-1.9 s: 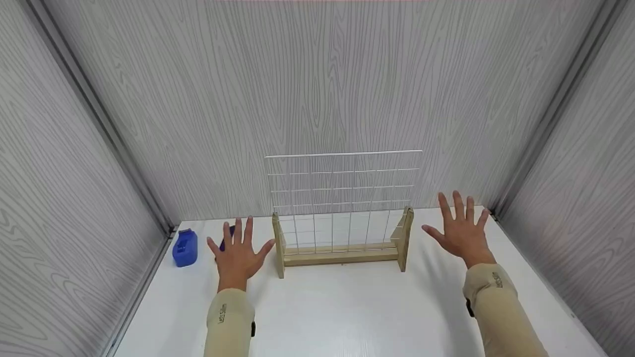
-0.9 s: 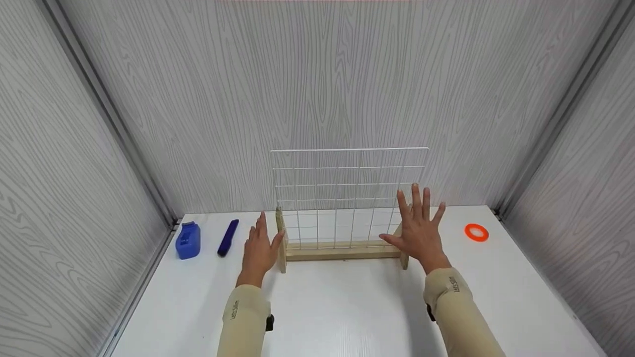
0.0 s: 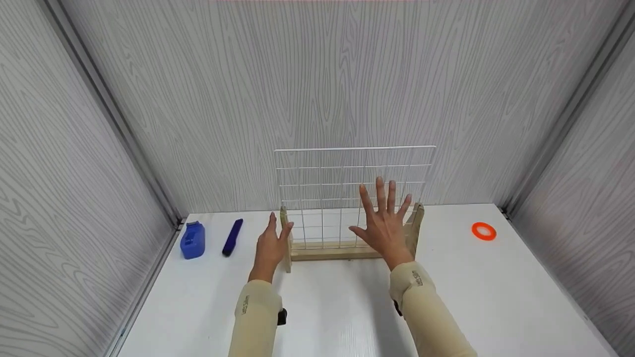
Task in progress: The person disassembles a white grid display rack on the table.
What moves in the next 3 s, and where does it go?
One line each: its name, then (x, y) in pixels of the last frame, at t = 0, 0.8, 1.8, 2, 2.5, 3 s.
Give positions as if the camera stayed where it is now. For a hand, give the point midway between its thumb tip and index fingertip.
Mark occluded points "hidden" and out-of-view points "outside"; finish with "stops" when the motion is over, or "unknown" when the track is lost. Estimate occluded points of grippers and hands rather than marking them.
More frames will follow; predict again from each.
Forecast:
white wire grid panel: (351, 201) (351, 201) (351, 201) (351, 201) (351, 193) (355, 181)
right hand: (351, 203) (340, 195) (345, 191) (345, 190) (346, 182) (349, 170)

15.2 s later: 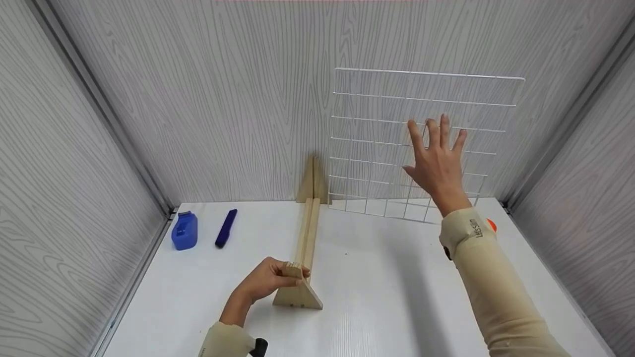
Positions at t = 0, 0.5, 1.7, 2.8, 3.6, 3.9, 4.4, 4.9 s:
white wire grid panel: (415, 149) (416, 149) (404, 162) (396, 192) (402, 210) (401, 214) (399, 221) (395, 232)
right hand: (401, 142) (402, 142) (394, 152) (392, 179) (396, 195) (394, 201) (393, 208) (390, 218)

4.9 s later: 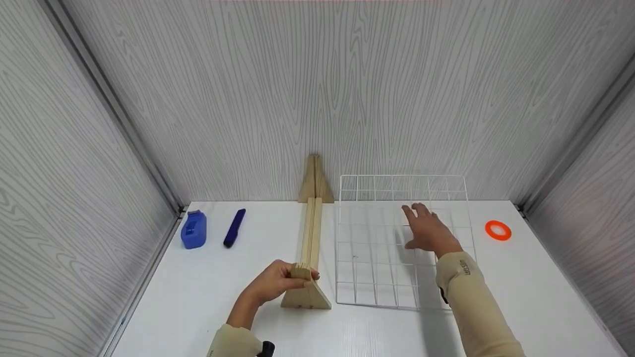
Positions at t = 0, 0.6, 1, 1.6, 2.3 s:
white wire grid panel: (405, 236) (398, 246) (398, 251) (391, 262) (392, 265)
right hand: (400, 221) (395, 231) (395, 236) (389, 245) (390, 245)

